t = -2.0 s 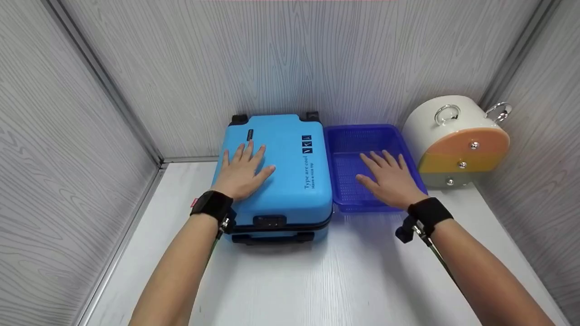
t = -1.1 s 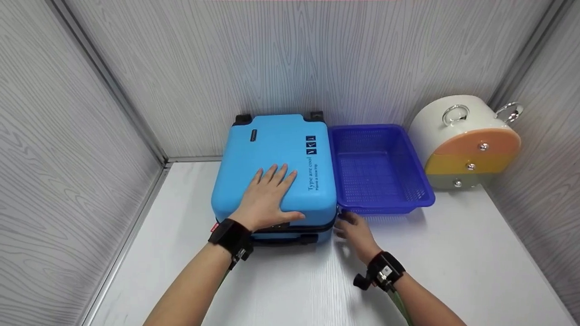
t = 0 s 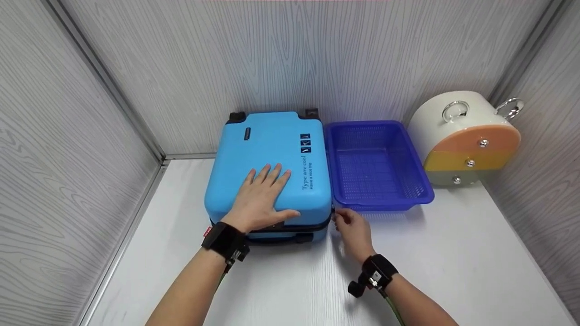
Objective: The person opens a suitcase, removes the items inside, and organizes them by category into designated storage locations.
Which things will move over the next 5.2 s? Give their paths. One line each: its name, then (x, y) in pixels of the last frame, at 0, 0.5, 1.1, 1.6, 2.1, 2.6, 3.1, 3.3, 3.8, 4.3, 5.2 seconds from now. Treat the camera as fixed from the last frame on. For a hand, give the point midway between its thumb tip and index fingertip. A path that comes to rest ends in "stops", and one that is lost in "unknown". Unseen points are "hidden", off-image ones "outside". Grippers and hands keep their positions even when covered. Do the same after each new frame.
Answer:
right hand: (331, 209) (335, 221) (333, 224) (313, 235) (273, 239) (283, 221) (286, 194) (286, 195) unknown

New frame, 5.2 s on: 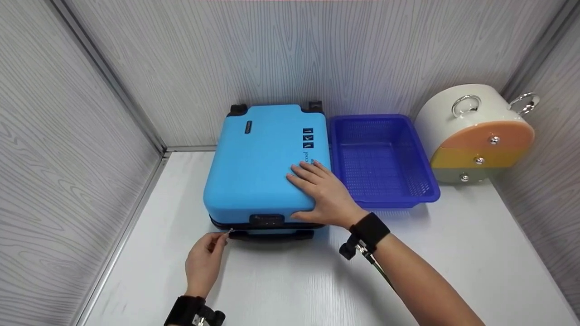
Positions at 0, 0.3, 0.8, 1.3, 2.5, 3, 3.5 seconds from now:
light blue hard-shell suitcase: (271, 170) (271, 170) (270, 170) (270, 169) (271, 169) (270, 171) (263, 179)
left hand: (223, 231) (209, 227) (199, 216) (201, 196) (229, 166) (234, 176) (233, 191)

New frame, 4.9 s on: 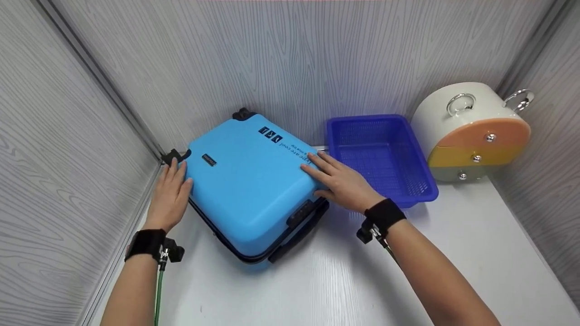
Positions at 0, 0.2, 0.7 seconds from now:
right hand: (304, 176) (299, 178) (241, 224)

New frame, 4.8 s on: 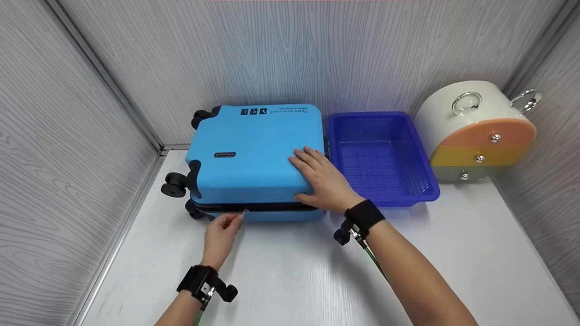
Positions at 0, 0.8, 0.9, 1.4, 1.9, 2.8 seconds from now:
left hand: (239, 212) (198, 211) (193, 210) (183, 196) (180, 190) (221, 160)

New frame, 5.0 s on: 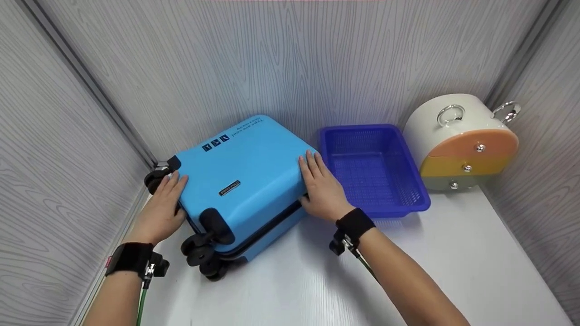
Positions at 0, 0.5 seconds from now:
right hand: (296, 172) (255, 214)

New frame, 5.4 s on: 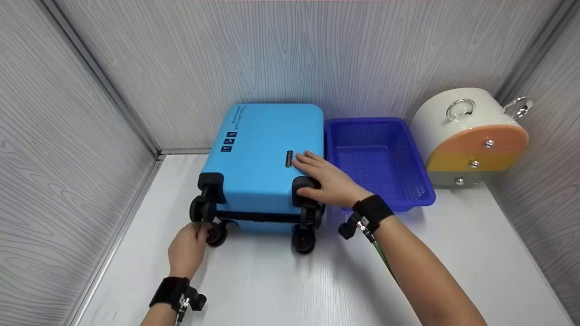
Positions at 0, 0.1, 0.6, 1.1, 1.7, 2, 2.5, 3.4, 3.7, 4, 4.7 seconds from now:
light blue hard-shell suitcase: (266, 167) (267, 166) (266, 167) (267, 166) (267, 167) (267, 167) (267, 167) (266, 166) (263, 162) (259, 160) (252, 154)
left hand: (205, 221) (200, 220) (192, 202) (198, 198) (172, 172) (219, 166) (247, 178) unknown

